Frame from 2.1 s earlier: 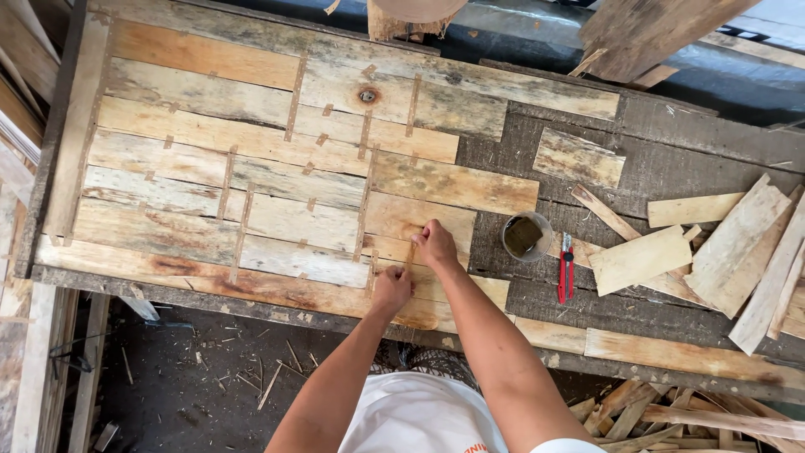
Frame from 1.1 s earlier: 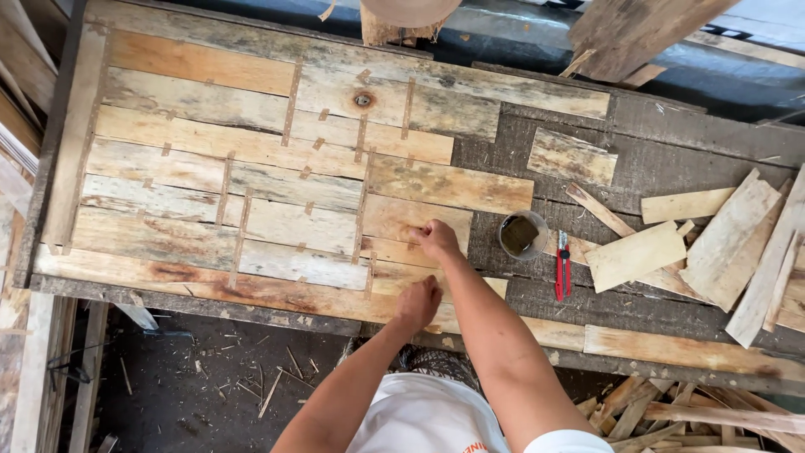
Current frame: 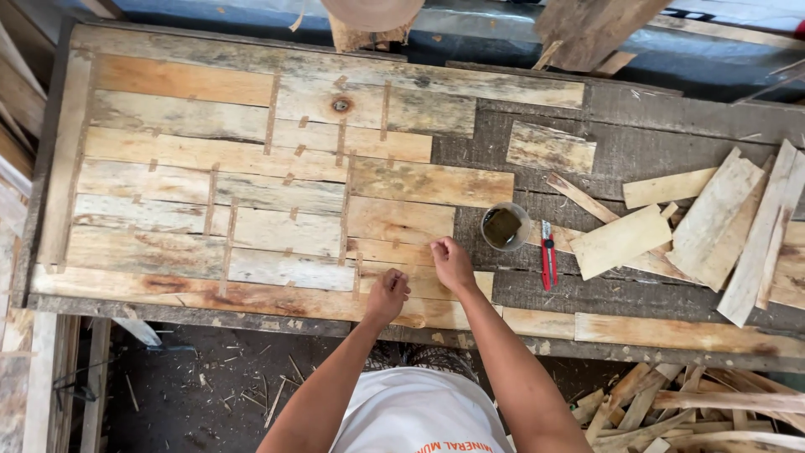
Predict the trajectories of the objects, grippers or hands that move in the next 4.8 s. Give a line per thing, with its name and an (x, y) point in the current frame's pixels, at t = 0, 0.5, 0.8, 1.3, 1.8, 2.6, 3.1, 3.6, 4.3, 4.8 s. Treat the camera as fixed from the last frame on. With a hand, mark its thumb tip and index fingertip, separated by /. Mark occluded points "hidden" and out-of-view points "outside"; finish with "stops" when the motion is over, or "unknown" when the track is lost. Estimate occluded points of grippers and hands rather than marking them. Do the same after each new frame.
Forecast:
strip of brown paper tape: hidden (490, 256) (461, 305) (461, 305) (448, 313) (378, 277) (376, 276) (372, 281) (379, 278) (390, 316)
left hand: (406, 275)/(406, 281) (485, 262)/(483, 262) (490, 251)/(490, 260) (492, 246)/(488, 254) (444, 271)/(443, 273) (374, 289)/(375, 292) (373, 288)/(374, 292) (373, 287)/(374, 292) (384, 288)/(380, 289) (388, 299)/(384, 296)
right hand: (433, 244)/(432, 246) (500, 246)/(502, 248) (517, 236)/(535, 222) (496, 238)/(537, 223) (519, 224)/(547, 216) (381, 257)/(394, 256) (379, 257)/(392, 256) (372, 268)/(393, 256) stops

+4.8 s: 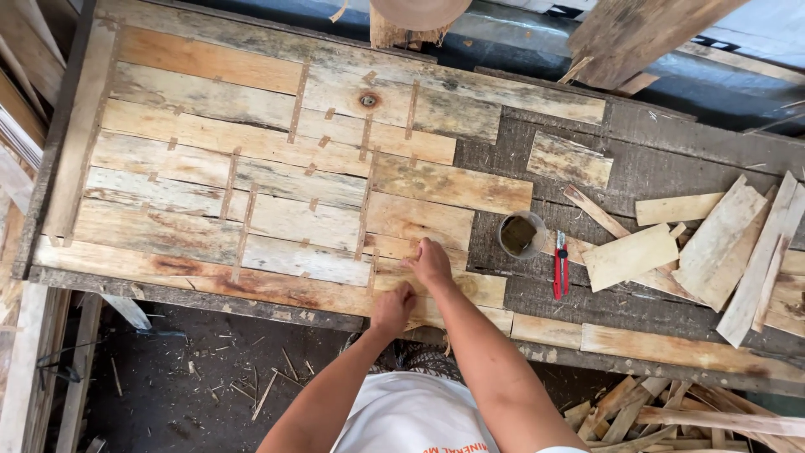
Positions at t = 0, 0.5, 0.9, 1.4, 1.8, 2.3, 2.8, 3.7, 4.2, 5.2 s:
strip of brown paper tape: (415, 315) (402, 325) (387, 331) (379, 338) (422, 263) (409, 215) (387, 198) (372, 236) stops
plastic cup with sponge: (521, 234) (521, 234) (521, 234) (521, 234) (521, 234) (518, 245) (427, 242) stops
red utility knife: (560, 267) (560, 267) (560, 267) (560, 267) (560, 267) (560, 267) (560, 267) (553, 276) (551, 276) (536, 279)
left hand: (414, 298)/(410, 294) (392, 289)/(389, 289) (382, 283)/(384, 276) (412, 287)/(412, 270) (423, 281)/(424, 283) (402, 244)/(407, 241) (386, 228)/(371, 213) (488, 286)/(486, 259) (486, 295)/(485, 256) (536, 271)/(525, 251)
right hand: (400, 261)/(419, 256) (405, 257)/(425, 257) (408, 255)/(428, 256) (423, 279)/(421, 285) (506, 273)/(511, 273) (528, 264)/(529, 259) (453, 254)/(463, 239) (567, 291)/(583, 281) (560, 289)/(572, 285) (570, 293)/(577, 287)

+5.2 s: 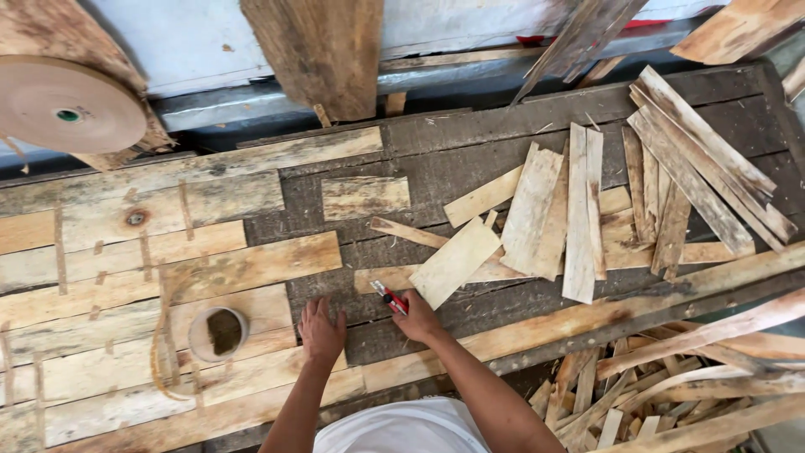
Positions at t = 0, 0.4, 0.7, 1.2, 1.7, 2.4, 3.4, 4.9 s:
red utility knife: (391, 299) (424, 256) (422, 206) (406, 192) (415, 197) (406, 214) (388, 206) (357, 198)
short mottled veneer piece: (365, 196) (365, 196) (365, 196) (352, 192) (355, 204) (349, 210) (356, 241) (338, 209)
left hand: (343, 310)/(329, 294) (369, 275)/(356, 261) (349, 235)/(333, 222) (327, 218)/(304, 204) (316, 224)/(306, 213) (326, 220)/(328, 223) (354, 221)/(357, 222) (346, 223)/(339, 197)
right hand: (396, 314)/(405, 304) (415, 270)/(424, 269) (414, 217)/(418, 214) (396, 201)/(399, 195) (399, 211)/(403, 202) (390, 221)/(395, 220) (378, 211)/(376, 213) (355, 205)/(355, 185)

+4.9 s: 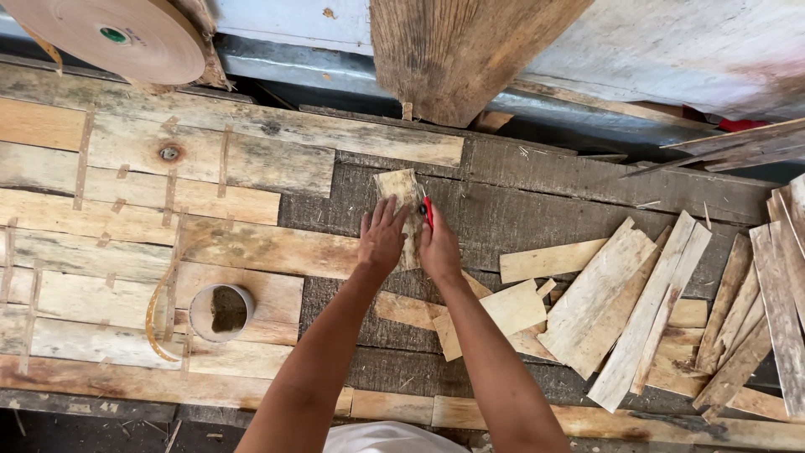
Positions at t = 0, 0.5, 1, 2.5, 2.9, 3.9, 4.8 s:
red utility knife: (426, 211) (421, 200) (414, 201) (410, 209) (412, 215) (417, 250) (424, 275)
left hand: (404, 234)/(406, 202) (398, 239)/(403, 209) (396, 237)/(400, 207) (386, 239)/(398, 207) (392, 239)/(398, 207) (381, 243)/(400, 209) (388, 239)/(404, 208)
right hand: (424, 223)/(432, 199) (419, 215)/(428, 191) (415, 216)/(424, 189) (411, 226)/(423, 195) (412, 237)/(423, 204) (415, 271)/(430, 241) (422, 300)/(435, 267)

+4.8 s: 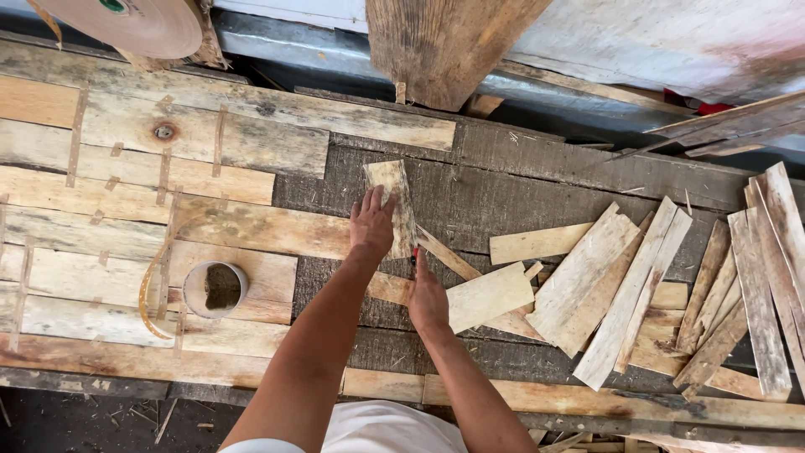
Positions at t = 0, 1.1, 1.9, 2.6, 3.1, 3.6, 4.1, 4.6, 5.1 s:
red utility knife: (414, 255) (434, 240) (434, 239) (408, 268) (421, 231) (408, 196) (397, 193) (392, 191) (390, 191)
short mottled veneer piece: (394, 208) (388, 203) (394, 205) (350, 239) (357, 209) (344, 193) (332, 196) stops
left hand: (379, 221)/(394, 190) (369, 215)/(354, 183) (374, 206)/(368, 208) (340, 217)/(353, 220) (298, 213)/(289, 192) (267, 198)/(267, 174) (273, 198)/(272, 189) stops
right hand: (411, 280)/(425, 247) (425, 246)/(433, 245) (430, 246)/(439, 241) (400, 259)/(398, 266) (403, 231)/(410, 226) (389, 204)/(397, 197) (382, 199)/(389, 195) stops

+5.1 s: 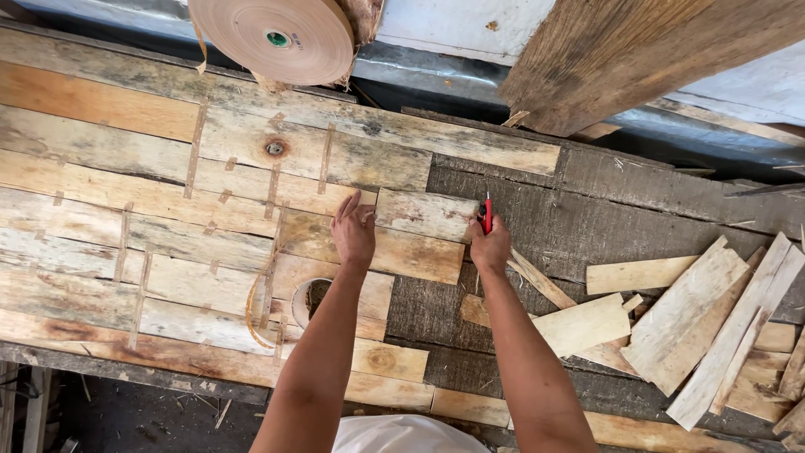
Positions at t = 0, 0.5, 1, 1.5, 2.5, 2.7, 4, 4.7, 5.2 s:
red utility knife: (487, 214) (485, 215) (484, 214) (487, 212) (485, 210) (485, 206) (394, 195) (393, 194) (401, 196)
right hand: (472, 221)/(480, 221) (470, 221)/(478, 224) (468, 220)/(478, 220) (472, 218)/(477, 215) (469, 215)/(476, 217) (475, 208)/(479, 205) (426, 200)/(397, 183) (426, 198)/(399, 181) (435, 201)/(408, 182)

